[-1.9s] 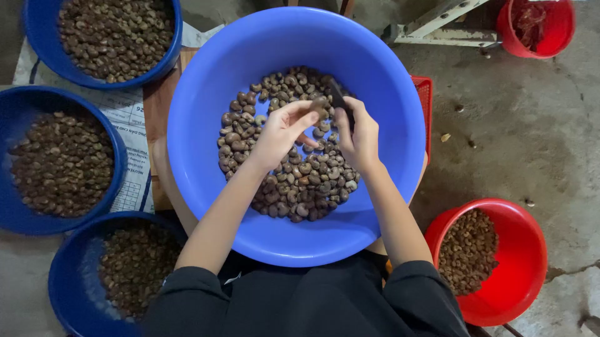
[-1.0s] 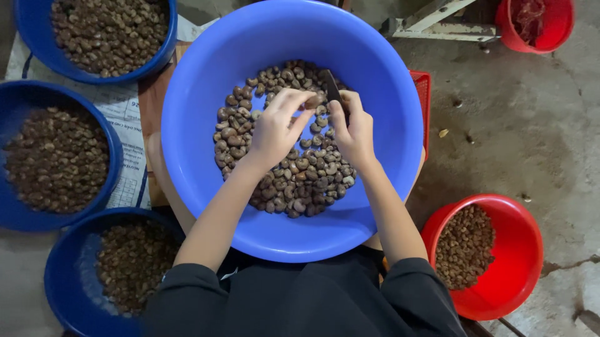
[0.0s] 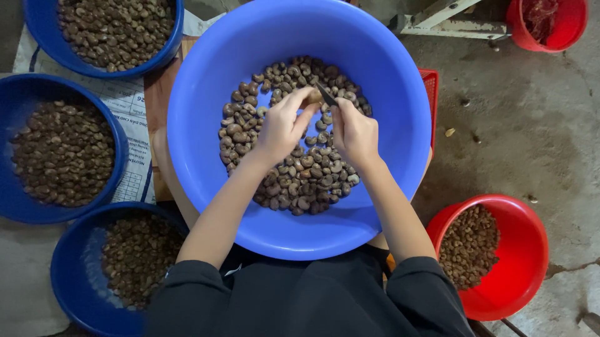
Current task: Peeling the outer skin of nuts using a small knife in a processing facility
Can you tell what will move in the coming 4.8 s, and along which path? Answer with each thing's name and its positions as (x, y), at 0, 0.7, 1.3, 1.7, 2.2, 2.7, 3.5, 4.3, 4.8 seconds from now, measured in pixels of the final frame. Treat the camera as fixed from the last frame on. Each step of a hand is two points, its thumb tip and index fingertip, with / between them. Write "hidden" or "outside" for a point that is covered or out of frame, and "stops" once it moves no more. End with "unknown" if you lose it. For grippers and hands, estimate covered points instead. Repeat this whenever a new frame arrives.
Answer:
small dark knife: (328, 97) (329, 96) (342, 91) (345, 98) (331, 96) (328, 94) (484, 110) (343, 90) (350, 89)
brown cashew nut: (314, 95) (313, 93) (327, 108) (329, 119) (315, 101) (317, 103) hidden hidden hidden
left hand: (315, 103)/(318, 89) (314, 103)/(314, 93) (325, 116)/(323, 101) (321, 119)/(325, 125) (317, 112)/(308, 122) (314, 113)/(306, 111) (245, 120)/(251, 124) (324, 95)/(318, 81) (322, 95)/(316, 83)
right hand: (336, 107)/(333, 103) (335, 109)/(334, 105) (330, 108)/(332, 103) (334, 114)/(334, 103) (339, 108)/(336, 104) (338, 106)/(337, 109) (467, 103)/(480, 111) (347, 104)/(345, 96) (350, 102)/(351, 94)

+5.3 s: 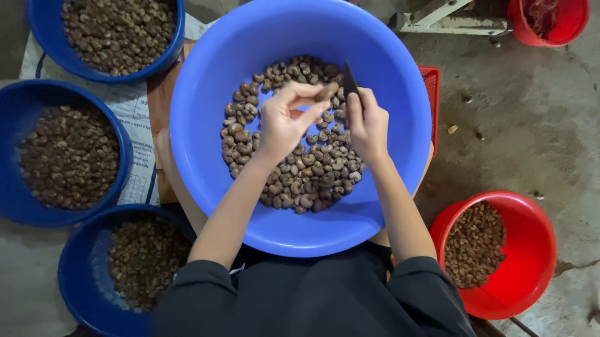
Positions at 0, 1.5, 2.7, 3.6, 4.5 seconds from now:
small dark knife: (350, 85) (338, 99) (340, 97) (349, 90) (356, 91)
brown cashew nut: (326, 92) (322, 98) (319, 94) (327, 100) (333, 110)
left hand: (327, 105)/(325, 93) (321, 107)/(322, 93) (322, 107)/(318, 100) (326, 111)/(322, 101) (335, 123)/(331, 106)
right hand: (354, 96)/(347, 97) (340, 109)/(340, 109) (347, 110)/(346, 102) (352, 103)/(350, 95) (342, 113)/(347, 102)

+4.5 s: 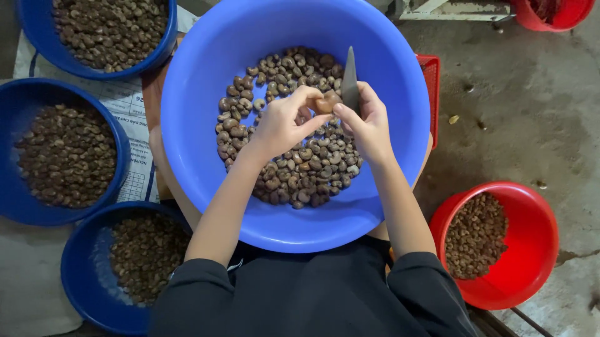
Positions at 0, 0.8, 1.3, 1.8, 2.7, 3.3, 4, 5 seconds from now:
small dark knife: (350, 83) (328, 92) (355, 90) (483, 100) (341, 85) (334, 96) (339, 91) (346, 98)
brown cashew nut: (326, 103) (319, 86) (345, 108) hidden hidden hidden hidden hidden
left hand: (328, 116)/(323, 99) (317, 97)/(321, 91) (336, 119)/(341, 114) (324, 147)/(328, 158) (325, 104)/(327, 89) (315, 96)/(313, 87) stops
right hand: (336, 106)/(341, 94) (336, 104)/(335, 97) (340, 103)/(348, 92) (470, 94)/(474, 107) (331, 95)/(334, 91) (339, 106)/(337, 99) (343, 102)/(343, 98) (347, 100)/(345, 92)

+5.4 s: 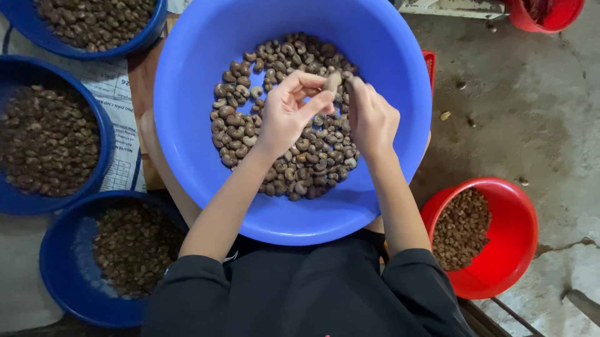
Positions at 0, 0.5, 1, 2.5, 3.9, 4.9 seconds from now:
small dark knife: (348, 87) (342, 92) (344, 95) (371, 82) (357, 75) (351, 83)
grey-brown cashew nut: (333, 82) (331, 83) (337, 87) (338, 89) (321, 86) (327, 84)
right hand: (353, 89)/(351, 82) (350, 98)/(348, 87) (356, 102)/(354, 89) (357, 90)/(357, 93) (361, 89)/(355, 78) (355, 92)/(354, 86)

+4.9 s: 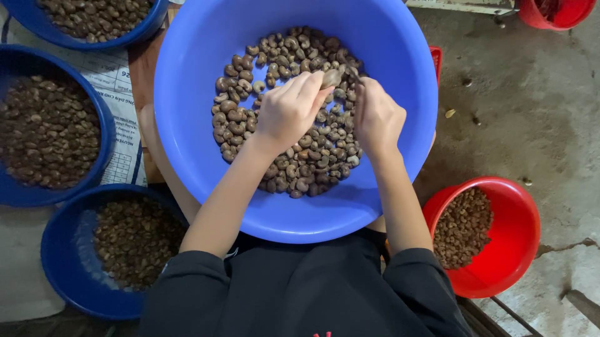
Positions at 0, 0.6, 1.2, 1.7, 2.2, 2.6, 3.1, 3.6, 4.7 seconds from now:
small dark knife: (355, 78) (349, 85) (345, 83) (355, 74) (486, 82) (475, 91) (447, 52) (364, 57) (347, 65)
grey-brown cashew nut: (331, 78) (332, 81) (327, 78) (336, 84) (443, 110) hidden hidden hidden hidden
left hand: (333, 87)/(324, 76) (334, 91)/(329, 82) (324, 86)/(325, 88) (335, 93)/(332, 96) (359, 136)/(352, 138) (315, 172)/(331, 166) (288, 111)/(284, 116) (273, 119)/(278, 125) (313, 72)/(311, 57)
right hand: (359, 87)/(358, 80) (349, 93)/(346, 89) (352, 96)/(350, 94) (360, 91)/(354, 92) (460, 85)/(457, 97) (460, 90)/(459, 97) (438, 50)/(423, 57) (355, 65)/(358, 75) (353, 73)/(347, 64)

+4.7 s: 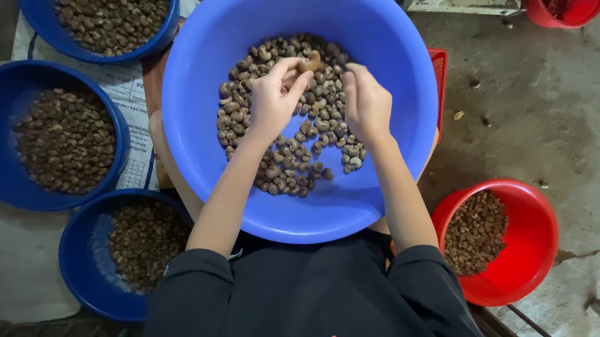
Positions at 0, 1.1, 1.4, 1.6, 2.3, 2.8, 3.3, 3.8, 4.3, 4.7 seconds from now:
small dark knife: (343, 67) (342, 57) (357, 56) (358, 60) (346, 69) (341, 77) (362, 58) (351, 66) (335, 75) (333, 74)
golden-brown cashew nut: (310, 63) (313, 71) (333, 82) (333, 79) (320, 70) (322, 69) (330, 78) (314, 71) (314, 74) (317, 75)
left hand: (310, 75)/(308, 61) (314, 81)/(313, 67) (332, 92)/(333, 72) (328, 90)/(334, 71) (321, 81)/(320, 71) (322, 83)/(320, 73) (329, 87)/(324, 63) (314, 82)/(314, 68) (313, 84)/(309, 67) (315, 86)/(313, 72)
right hand: (349, 75)/(344, 67) (344, 73)/(338, 82) (341, 77)/(337, 69) (342, 77)/(340, 67) (343, 78)/(350, 67) (338, 85)/(341, 75) (340, 82)/(341, 76) (358, 80)/(346, 76) (337, 82)/(333, 76) (339, 83)/(333, 85)

